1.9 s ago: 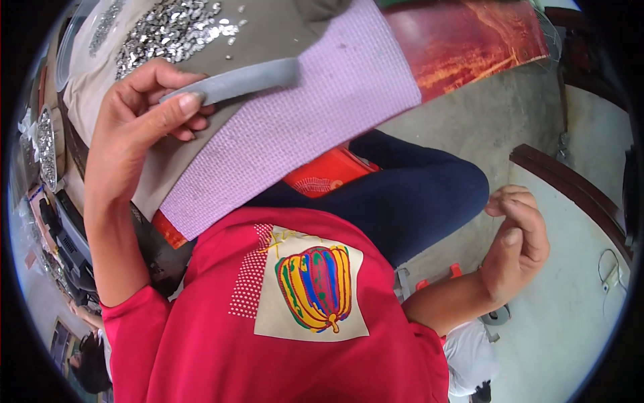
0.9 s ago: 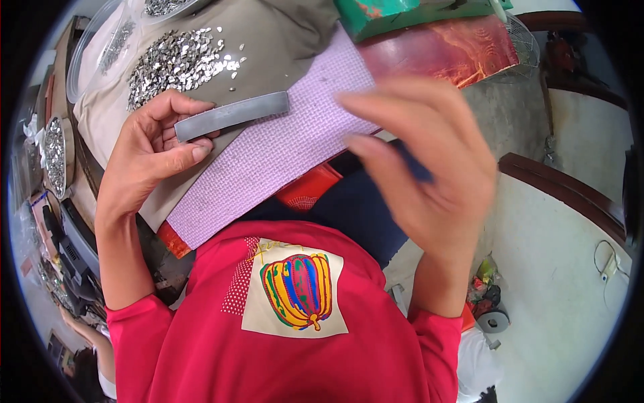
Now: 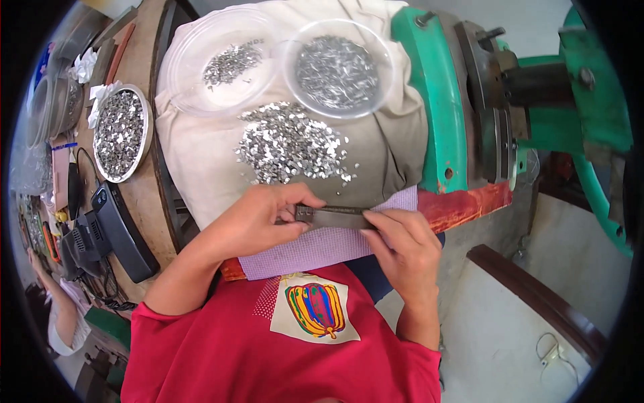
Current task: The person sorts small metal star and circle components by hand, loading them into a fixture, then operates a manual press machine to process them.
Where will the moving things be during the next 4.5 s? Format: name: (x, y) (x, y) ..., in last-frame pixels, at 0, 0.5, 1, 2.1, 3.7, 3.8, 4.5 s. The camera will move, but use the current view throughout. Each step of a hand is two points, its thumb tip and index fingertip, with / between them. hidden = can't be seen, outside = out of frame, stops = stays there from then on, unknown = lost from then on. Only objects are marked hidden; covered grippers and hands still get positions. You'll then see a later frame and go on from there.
perforated metal fixture bar: (334, 218) (332, 213) (334, 207) (321, 212) (283, 237) stops
smooth gray metal cover strip: (342, 219) (398, 192) (398, 199) stops
left hand: (303, 230)/(317, 208) (312, 228)/(319, 206) (312, 214)/(320, 193) (245, 198)/(246, 189) (261, 215)/(258, 209) (262, 215)/(258, 209) (281, 235)/(277, 227)
right hand: (369, 233)/(374, 214) (394, 224)/(409, 203) (355, 223)/(372, 174) (350, 213)/(360, 180) (303, 205)/(306, 197) (303, 205)/(306, 197) (294, 209)/(292, 201)

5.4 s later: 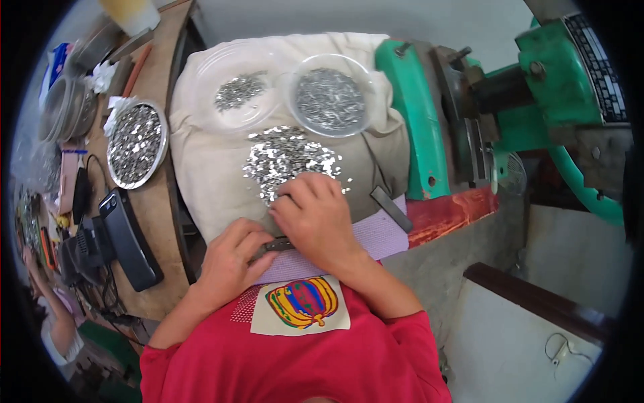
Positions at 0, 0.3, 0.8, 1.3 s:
perforated metal fixture bar: (279, 245) (288, 243) (297, 240) (297, 240)
left hand: (270, 255)/(268, 240) (253, 232)/(248, 218) (259, 225)/(264, 214) (255, 229)/(256, 216)
right hand: (278, 216)/(278, 207) (284, 216)/(284, 209) (316, 242)/(317, 235) (307, 222)/(305, 214)

